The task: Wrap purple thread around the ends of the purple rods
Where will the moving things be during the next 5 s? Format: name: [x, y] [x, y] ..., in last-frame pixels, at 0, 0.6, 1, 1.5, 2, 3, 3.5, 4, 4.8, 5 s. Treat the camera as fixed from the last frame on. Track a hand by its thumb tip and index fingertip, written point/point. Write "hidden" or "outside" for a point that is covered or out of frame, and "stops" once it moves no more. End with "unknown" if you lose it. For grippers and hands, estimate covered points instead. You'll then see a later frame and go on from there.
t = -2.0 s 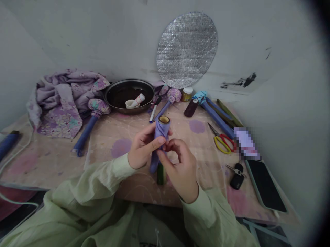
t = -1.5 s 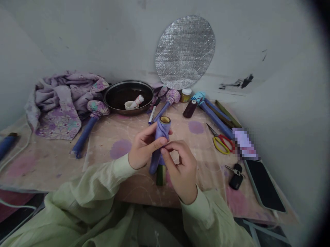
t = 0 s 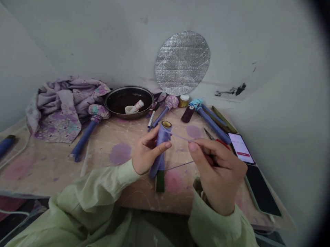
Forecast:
bamboo rod fully wrapped in purple thread: [160, 147] [159, 148] [160, 147] [161, 146] [161, 146] [162, 149] [159, 158] [155, 159] [145, 168] [144, 167]
strand of purple thread: [189, 141] [182, 136] [180, 134] [179, 135] [180, 137] [179, 138] [183, 131] [177, 136] [165, 144] [163, 145]
left hand: [172, 144]/[171, 132] [165, 144]/[163, 129] [163, 138]/[168, 136] [166, 145]/[164, 132] [164, 142]/[169, 134] [171, 152]/[168, 138] [171, 140]/[174, 146] [164, 139]/[166, 129] [154, 144]/[158, 151] [154, 145]/[162, 146]
right hand: [191, 145]/[188, 146] [185, 137]/[182, 140] [181, 137]/[178, 140] [180, 137]/[177, 140] [180, 139]/[179, 144] [179, 138]/[179, 143] [183, 131]/[182, 137] [177, 135]/[177, 141] [165, 144]/[164, 148] [162, 145]/[163, 151]

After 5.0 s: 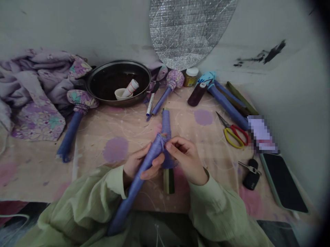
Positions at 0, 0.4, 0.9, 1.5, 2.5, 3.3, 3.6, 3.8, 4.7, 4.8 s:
bamboo rod fully wrapped in purple thread: [141, 178] [144, 175] [148, 171] [149, 168] [149, 173] [146, 176] [148, 176] [149, 175] [146, 172] [145, 173]
strand of purple thread: [167, 143] [166, 149] [176, 142] [179, 143] [170, 144] [165, 140] [166, 139] [168, 139] [172, 142] [172, 141]
left hand: [153, 143]/[165, 145] [160, 149]/[162, 177] [162, 153]/[160, 144] [162, 148]/[162, 146] [155, 148]/[169, 158] [155, 142]/[157, 138] [156, 143]/[159, 137] [156, 143]/[157, 135] [164, 149]/[158, 139] [164, 148]/[159, 139]
right hand: [165, 144]/[167, 151] [164, 150]/[156, 145] [174, 138]/[171, 145] [178, 141]/[178, 145] [169, 143]/[163, 137] [167, 141]/[159, 138] [167, 141]/[160, 138] [168, 140]/[160, 137] [171, 139]/[170, 143] [171, 140]/[170, 142]

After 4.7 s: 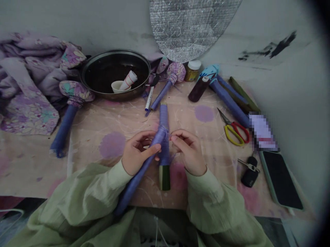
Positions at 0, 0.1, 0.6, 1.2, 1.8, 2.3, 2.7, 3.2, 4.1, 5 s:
bamboo rod fully wrapped in purple thread: [143, 169] [142, 170] [140, 171] [139, 170] [146, 167] [147, 163] [146, 164] [146, 165] [149, 166] [135, 181]
strand of purple thread: [171, 138] [172, 137] [172, 136] [171, 136] [172, 140] [177, 138] [178, 137] [179, 137] [176, 137] [161, 141]
left hand: [163, 146]/[157, 135] [163, 145]/[158, 135] [160, 143]/[163, 140] [153, 138]/[163, 147] [155, 142]/[169, 154] [163, 151]/[162, 145] [161, 147]/[164, 145] [161, 146]/[165, 146] [158, 147]/[170, 147] [154, 136]/[146, 164]
right hand: [171, 136]/[169, 140] [171, 136]/[170, 138] [173, 135]/[173, 139] [172, 136]/[171, 138] [172, 139]/[165, 131] [175, 135]/[174, 141] [179, 135]/[177, 140] [180, 136]/[177, 141] [176, 135]/[174, 140] [159, 143]/[155, 135]

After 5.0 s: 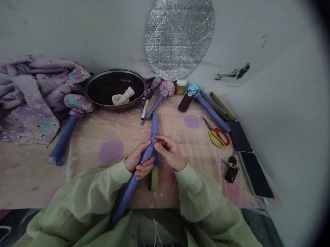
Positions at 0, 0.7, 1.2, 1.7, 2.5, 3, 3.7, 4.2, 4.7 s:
strand of purple thread: [156, 143] [156, 145] hidden hidden [150, 149] [158, 148] [164, 150] [161, 150] [159, 152]
left hand: [150, 140]/[144, 164] [157, 141]/[155, 156] [156, 142]/[153, 156] [156, 141]/[152, 156] [148, 135]/[150, 151] [151, 140]/[153, 155] [157, 153]/[154, 155] [152, 154]/[154, 158] [157, 165]/[150, 163]
right hand: [155, 145]/[151, 139] [154, 147]/[151, 144] [246, 130]/[246, 125] unknown

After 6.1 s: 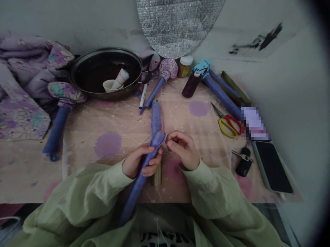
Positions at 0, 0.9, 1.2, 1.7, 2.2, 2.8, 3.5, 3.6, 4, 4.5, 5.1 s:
bamboo rod fully wrapped in purple thread: [142, 174] [142, 179] [136, 186] [151, 169] [147, 165] [144, 165] [140, 168] [142, 167] [148, 168] [144, 163] [145, 163]
strand of purple thread: [168, 142] [165, 141] [162, 146] [172, 141] [176, 138] [178, 137] [176, 136] [177, 137] [176, 141] [179, 138] [183, 137]
left hand: [155, 148]/[161, 154] [151, 151]/[155, 158] [145, 151]/[144, 161] [159, 163]/[168, 152] [164, 154]/[159, 150] [159, 149]/[160, 148] [153, 145]/[165, 150] [154, 145]/[167, 151] [155, 150]/[170, 160] [158, 152]/[158, 147] [157, 151]/[157, 149]
right hand: [166, 141]/[168, 144] [164, 141]/[163, 142] [161, 147]/[152, 143] [172, 141]/[164, 136] [175, 137]/[172, 132] [178, 136]/[176, 137] [176, 135]/[175, 140] [176, 136]/[175, 139] [176, 141]/[169, 134] [181, 135]/[173, 140] [183, 136]/[182, 140]

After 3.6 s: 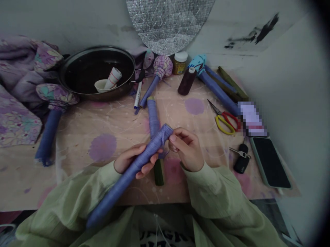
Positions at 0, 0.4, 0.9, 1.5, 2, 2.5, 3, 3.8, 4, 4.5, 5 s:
bamboo rod fully wrapped in purple thread: [134, 171] [141, 171] [137, 166] [138, 166] [135, 169] [132, 171] [144, 164] [139, 162] [138, 164] [134, 167] [125, 171]
left hand: [147, 147]/[161, 152] [149, 151]/[163, 162] [151, 154]/[151, 149] [151, 153]/[151, 150] [148, 150]/[158, 148] [147, 147]/[163, 153] [158, 161]/[154, 143] [155, 151]/[151, 144] [153, 150]/[150, 146] [148, 148]/[151, 148] [144, 142]/[157, 149]
right hand: [169, 136]/[169, 140] [169, 142]/[162, 134] [175, 135]/[167, 141] [177, 136]/[175, 141] [172, 137]/[171, 142] [167, 135]/[166, 136] [167, 136]/[164, 132] [173, 137]/[172, 140] [172, 136]/[172, 139] [169, 136]/[169, 140] [167, 136]/[168, 140]

